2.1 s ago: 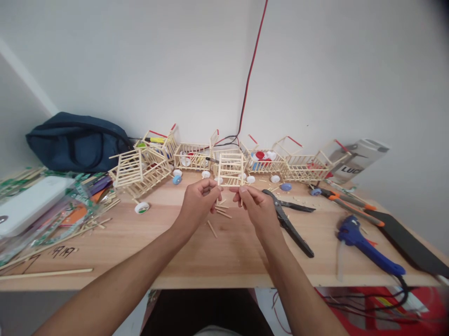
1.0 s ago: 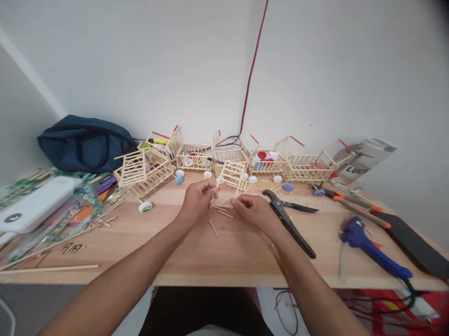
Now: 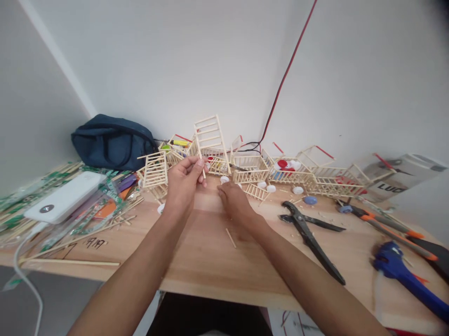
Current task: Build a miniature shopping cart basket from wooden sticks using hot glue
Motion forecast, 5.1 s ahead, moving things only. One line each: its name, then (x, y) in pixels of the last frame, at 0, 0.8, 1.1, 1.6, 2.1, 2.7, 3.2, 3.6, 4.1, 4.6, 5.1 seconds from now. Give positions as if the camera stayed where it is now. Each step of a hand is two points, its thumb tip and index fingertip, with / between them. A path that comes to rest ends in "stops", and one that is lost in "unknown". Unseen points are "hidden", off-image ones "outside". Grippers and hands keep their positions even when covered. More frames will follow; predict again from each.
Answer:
ladder-like wooden stick panel: (210, 142) (259, 184) (260, 184) (257, 184) (254, 185) (257, 187) stops
short wooden stick: hidden (258, 195) (249, 198) (247, 200) (250, 196) (253, 201) stops
left hand: (209, 160)/(208, 162) (252, 197)/(246, 201) (252, 199)/(247, 205) (247, 201)/(243, 208) (247, 197)/(243, 203) (247, 201)/(245, 207) (251, 202)/(247, 208) stops

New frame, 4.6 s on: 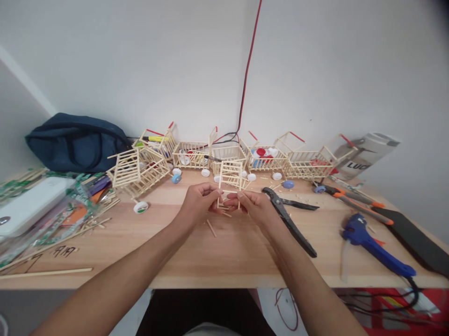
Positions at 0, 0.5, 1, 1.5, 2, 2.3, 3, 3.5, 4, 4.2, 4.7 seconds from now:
ladder-like wooden stick panel: (231, 177) (231, 178) (232, 178) (232, 174) (225, 169) (225, 169) (226, 174) (224, 185) (225, 197) (225, 197) (227, 200)
short wooden stick: (229, 191) (229, 191) (229, 193) (229, 199) (243, 206) (273, 189) (259, 206) (250, 216) (247, 210) (244, 207) (231, 206)
left hand: (227, 191)/(222, 198) (226, 191)/(221, 198) (227, 193)/(223, 198) (223, 190)/(221, 191) (220, 187)/(217, 189) (221, 187)/(217, 189) (222, 189)/(216, 191) (219, 196)/(216, 196) (215, 202)/(214, 200) (213, 200)/(215, 199) (235, 198)/(232, 202)
right hand: (236, 192)/(226, 199) (238, 189)/(227, 201) (236, 192)/(228, 198) (234, 202)/(233, 210) (248, 203)/(248, 210) (276, 198)/(270, 200) (229, 209)/(229, 210) (260, 218)/(258, 223) (255, 215)/(252, 219) (251, 212)/(250, 216) (234, 207)/(233, 213)

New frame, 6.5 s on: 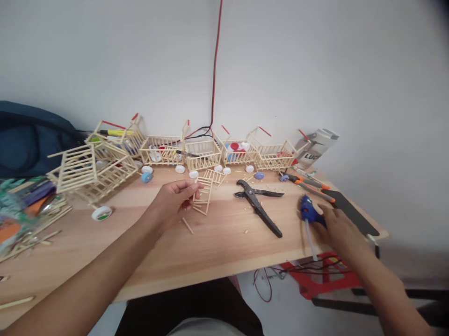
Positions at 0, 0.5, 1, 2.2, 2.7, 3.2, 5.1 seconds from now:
blue hot glue gun: (310, 212) (348, 205) (236, 186) (239, 192) (239, 192) (239, 192) (286, 179)
right hand: (314, 218)/(316, 208) (331, 211)/(325, 214) (233, 193)/(227, 202) (236, 201)/(239, 216) (236, 201)/(243, 219) (236, 202)/(243, 220) (278, 189)/(282, 178)

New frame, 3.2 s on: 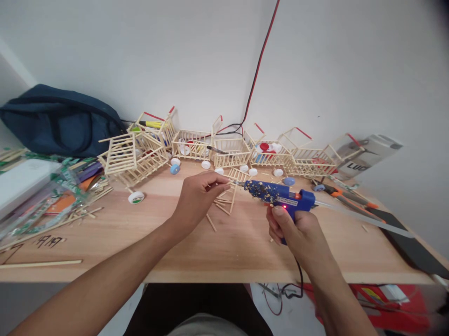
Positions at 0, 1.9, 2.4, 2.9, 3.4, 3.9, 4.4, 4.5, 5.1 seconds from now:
blue hot glue gun: (282, 197) (356, 190) (355, 227) (351, 232) stops
short wooden stick: (231, 183) (225, 180) (219, 174) (224, 177) (228, 180) (233, 179) (244, 185) (244, 185) (251, 179)
left hand: (229, 186)/(231, 186) (229, 182)/(228, 186) (225, 176)/(222, 177) (230, 181)/(223, 181) (233, 186)/(225, 183) (231, 184)/(229, 178) (216, 193)/(210, 197) (215, 193)/(210, 197) (227, 191)/(220, 195)
right hand: (270, 206)/(274, 227) (325, 199)/(331, 188) (353, 228)/(357, 218) (360, 218)/(357, 209) (231, 189)/(229, 185) (234, 188)/(233, 188) (244, 184)/(244, 191) (241, 183)/(242, 189) (251, 182)/(249, 184)

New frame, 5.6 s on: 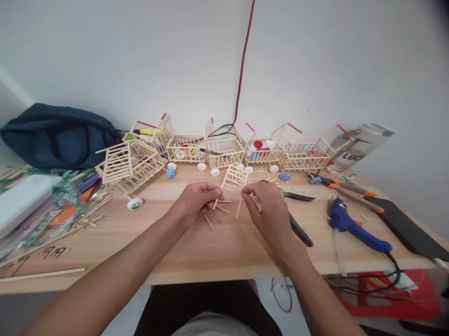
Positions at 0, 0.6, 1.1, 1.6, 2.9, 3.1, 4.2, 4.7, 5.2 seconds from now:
ladder-like wooden stick panel: (234, 184) (238, 185) (237, 179) (231, 176) (234, 173) (234, 173) (233, 174) (232, 173) (224, 161)
short wooden stick: (237, 189) (243, 190) (235, 188) (237, 191) (232, 184) (231, 184) (231, 184) (230, 183) (222, 175)
left hand: (228, 191)/(221, 196) (229, 191)/(222, 196) (230, 189)/(221, 194) (225, 185)/(217, 189) (228, 191)/(223, 190) (228, 192)/(222, 191) (230, 193)/(222, 193) (228, 191)/(221, 192) (219, 181)/(212, 183)
right hand: (246, 194)/(245, 196) (254, 196)/(253, 198) (243, 193)/(243, 196) (245, 196)/(243, 198) (239, 186)/(242, 190) (239, 186)/(242, 190) (239, 184)/(240, 190) (237, 184)/(238, 189) (228, 174)/(230, 178)

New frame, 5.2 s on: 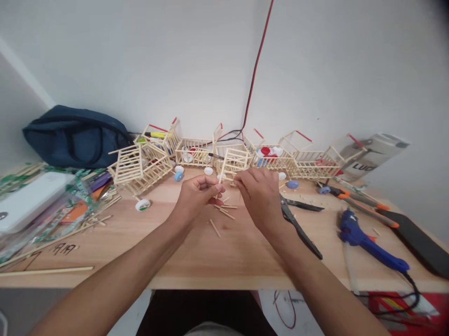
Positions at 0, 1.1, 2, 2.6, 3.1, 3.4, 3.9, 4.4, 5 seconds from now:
left hand: (228, 186)/(220, 187) (225, 182)/(217, 183) (227, 185)/(227, 180) (227, 184)/(227, 180) stops

